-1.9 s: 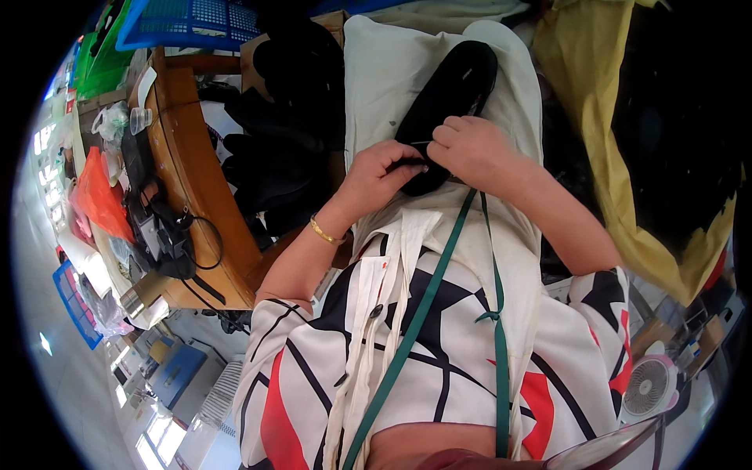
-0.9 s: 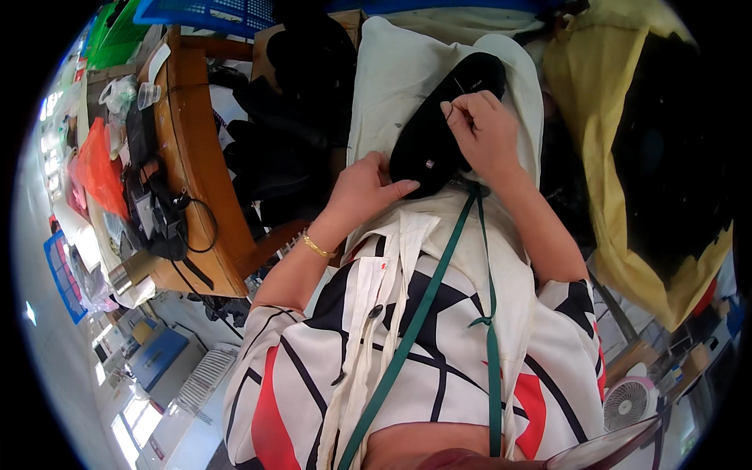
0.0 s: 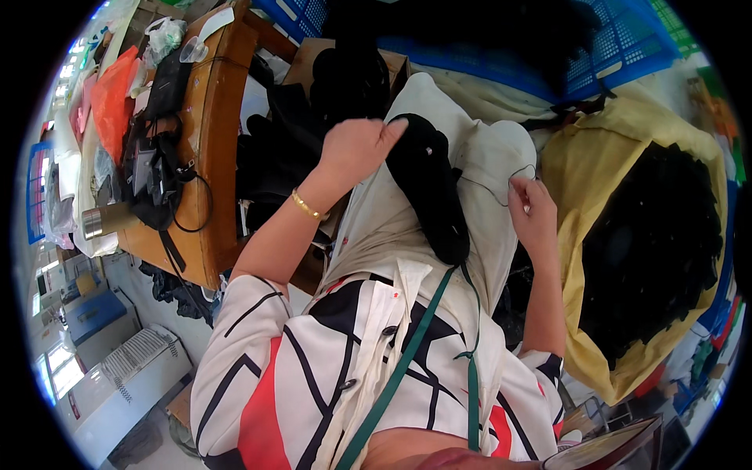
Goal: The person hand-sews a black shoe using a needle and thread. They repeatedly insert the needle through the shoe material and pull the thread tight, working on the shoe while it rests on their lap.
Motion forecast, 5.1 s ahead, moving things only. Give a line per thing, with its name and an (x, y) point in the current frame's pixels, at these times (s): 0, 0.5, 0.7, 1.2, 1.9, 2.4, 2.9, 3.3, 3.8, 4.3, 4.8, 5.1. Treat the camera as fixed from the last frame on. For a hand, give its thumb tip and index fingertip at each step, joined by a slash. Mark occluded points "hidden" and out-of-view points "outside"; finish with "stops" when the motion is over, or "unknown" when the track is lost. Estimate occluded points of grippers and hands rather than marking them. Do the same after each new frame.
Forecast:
black shoe with rhinestone bow: (430, 188) (428, 188) (427, 191) (428, 189) (428, 192) (431, 194) (416, 196) (415, 196) (411, 191) (413, 193) (413, 194) (427, 200)
needle with black thread: (511, 179) (441, 147) (444, 144) (452, 138) (452, 169) (520, 208) (411, 161) (412, 163) (412, 161) (412, 161) (412, 153) (405, 150)
left hand: (405, 130)/(381, 146) (414, 153)/(406, 150) (404, 152)/(398, 153) (404, 142)/(398, 152) (402, 150)/(391, 153) (418, 161)/(405, 153) (398, 153)/(393, 157) (399, 152)/(393, 158) (400, 150)/(395, 158) (402, 151)/(397, 157) (406, 152)/(401, 156) (408, 154)/(405, 157)
right hand: (511, 194)/(514, 182) (440, 154)/(443, 150) (430, 169)/(441, 161) (459, 132)/(460, 148) (495, 157)/(478, 173) (530, 198)/(529, 191) (424, 173)/(424, 171) (424, 174)/(422, 170) (419, 174)/(422, 170) (421, 174)/(422, 167) (418, 159)/(424, 150) (418, 149)/(422, 148)

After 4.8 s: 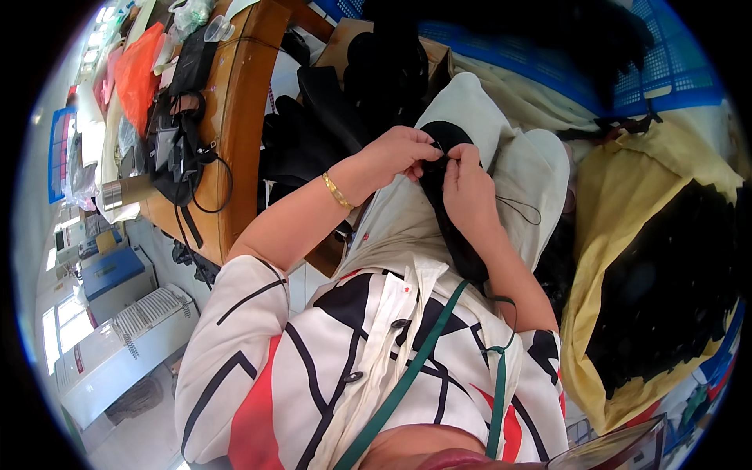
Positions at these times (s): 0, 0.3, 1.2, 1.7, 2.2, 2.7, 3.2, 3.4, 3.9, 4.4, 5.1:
black shoe with rhinestone bow: (442, 200) (455, 208) (459, 200) (462, 203) (449, 193) (432, 240) (427, 242) (427, 241) (421, 241) (427, 241) (432, 240)
needle with black thread: (447, 156) (439, 153) (572, 164) (500, 138) (502, 156) (535, 223) (542, 268) (530, 251) (463, 204) (563, 237) (621, 302)
left hand: (440, 154)/(434, 158) (441, 157)/(438, 159) (442, 155)/(435, 152) (444, 180)/(445, 156) (440, 152)/(451, 132) (461, 210)/(477, 199) (458, 221)/(449, 219) (454, 215)/(447, 210) (455, 201)/(450, 202) (450, 206)/(446, 209) (472, 212)/(460, 197)
right hand: (451, 164)/(459, 155) (452, 154)/(457, 154) (585, 167)/(590, 151) (509, 123)/(495, 134) (541, 131)/(526, 171) (564, 205)/(530, 214) (546, 273)/(552, 259) (540, 242)/(544, 229) (473, 212)/(475, 211) (589, 230)/(583, 230) (646, 310)/(645, 304)

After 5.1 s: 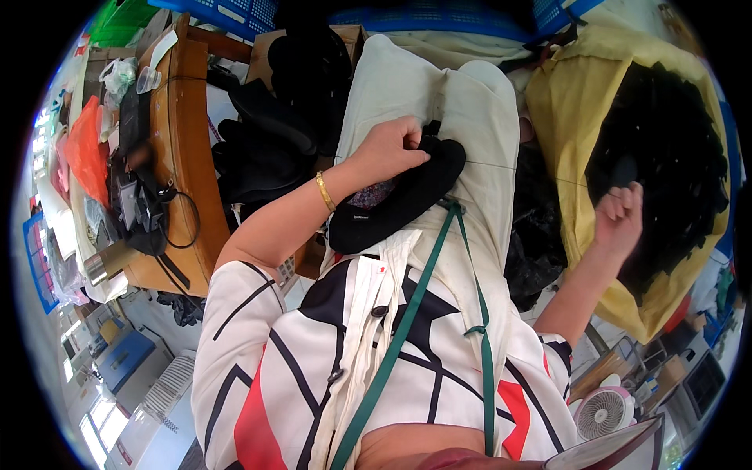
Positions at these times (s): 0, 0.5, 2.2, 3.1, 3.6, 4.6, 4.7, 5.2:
black shoe with rhinestone bow: (398, 197) (398, 199) (402, 195) (401, 188) (387, 186) (396, 197) stops
needle with black thread: (609, 192) (637, 368) (590, 175) (592, 149) (505, 149) stops
metal thread snips: (448, 203) (448, 203) (448, 203) (448, 203) (448, 203) (433, 156) (431, 152) (429, 162)
left hand: (426, 158)/(409, 148) (443, 161)/(419, 158) (423, 157)/(421, 155) (428, 150)/(423, 148) (413, 142)/(408, 142) (422, 139)/(420, 144) stops
right hand: (637, 189)/(634, 184) (671, 395)/(675, 384) (606, 163)/(603, 171) (602, 132)/(604, 125) (449, 166)/(469, 161) (438, 167)/(454, 162) (436, 162)/(450, 158) (433, 170)/(447, 164)

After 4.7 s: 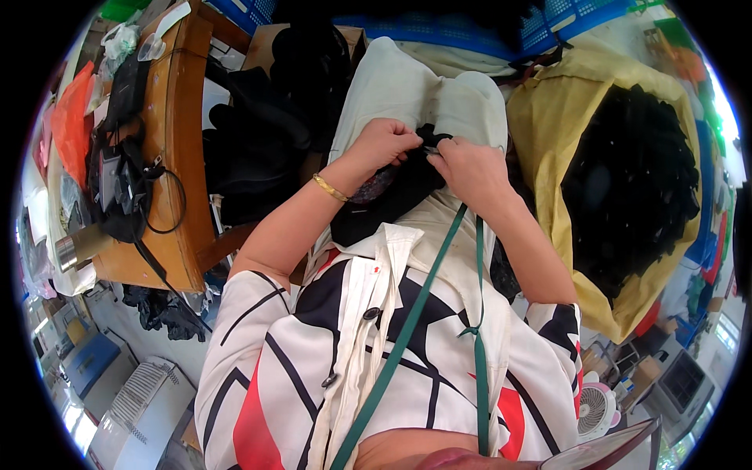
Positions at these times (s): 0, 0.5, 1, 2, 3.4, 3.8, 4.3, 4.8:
black shoe with rhinestone bow: (390, 194) (389, 196) (398, 193) (418, 173) hidden hidden hidden hidden
needle with black thread: (498, 150) (498, 152) (488, 156) hidden (478, 184) (471, 182) (495, 185) (489, 180)
metal thread snips: (431, 150) (428, 159) (461, 183) hidden (438, 192) stops
black bow with rhinestone: hidden hidden hidden hidden (426, 171) (433, 172) (440, 155) (440, 170)
left hand: (420, 139)/(416, 144) (421, 140)/(417, 145) (423, 177)/(410, 176) (417, 173)/(420, 172) (405, 150)/(402, 149) (426, 173)/(430, 163) (440, 153)/(441, 151) (437, 177)/(445, 164)
right hand: (434, 160)/(447, 158) (431, 167)/(444, 163) (464, 184)/(469, 177) (467, 177)/(466, 192) (481, 184)/(479, 184) (471, 177)/(470, 171) (504, 208)/(505, 189) (486, 180)/(481, 179)

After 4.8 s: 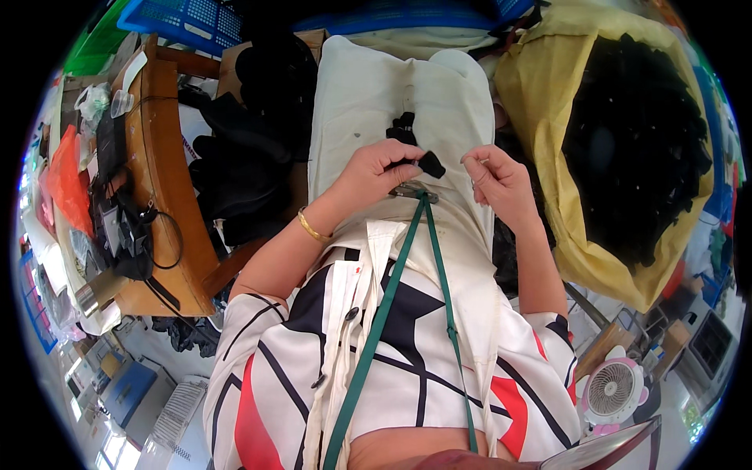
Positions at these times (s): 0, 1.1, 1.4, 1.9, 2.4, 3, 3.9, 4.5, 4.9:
needle with black thread: (472, 164) (442, 183) (442, 178) (438, 179) (426, 182) (422, 192) (414, 196) stops
black bow with rhinestone: (417, 163) (408, 181) (407, 178) (408, 185) (401, 186) (407, 196) stops
left hand: (416, 171)/(422, 156) (400, 189)/(405, 173) (406, 189)/(403, 172) (403, 194)/(404, 184) (405, 191)/(406, 176) (400, 201)/(405, 189) (398, 204)/(404, 190) (399, 204)/(400, 192) (399, 203)/(397, 192)
right hand: (469, 165)/(464, 164) (430, 191)/(430, 181) (431, 185)/(427, 178) (425, 191)/(423, 180) (429, 202)/(421, 190) (435, 197)/(431, 191) (430, 202)/(421, 198) (436, 202)/(426, 196) (435, 206)/(425, 198)

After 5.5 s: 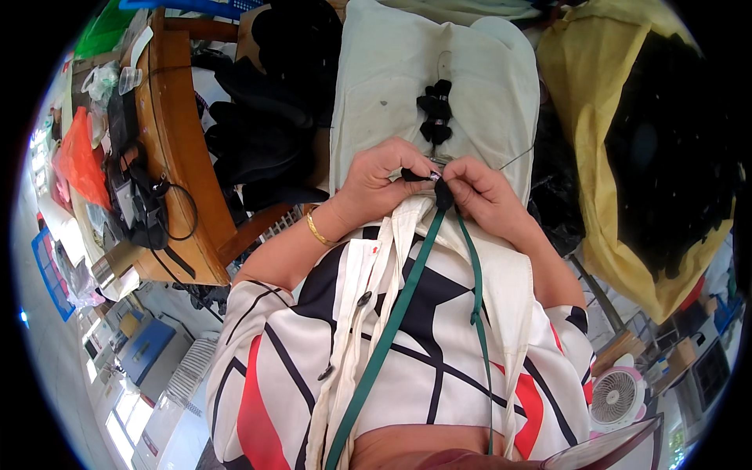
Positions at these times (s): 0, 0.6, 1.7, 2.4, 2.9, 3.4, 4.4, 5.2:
needle with black thread: (441, 175) (447, 156) (678, 164) (473, 118) (469, 120) (484, 112) (413, 106) (412, 116)
black bow with rhinestone: (432, 177) (438, 163) (406, 137) (435, 120) (434, 120) (454, 114) hidden hidden
plain black shoe: hidden hidden hidden (277, 15) (297, 10) (341, 17) (369, 108) (365, 113)
left hand: (426, 185)/(422, 175) (442, 173)/(446, 164) (401, 143)/(402, 135) (358, 92)/(355, 86) (328, 21)/(325, 30) (333, 51)/(326, 27) (386, 99)/(388, 92) (398, 111)/(396, 108)
right hand: (448, 184)/(446, 185) (449, 157)/(452, 161) (681, 161)/(678, 177) (453, 126)/(455, 120) (452, 130)/(455, 125) (470, 125)/(469, 121) (427, 118)/(422, 114) (418, 119)/(417, 120)

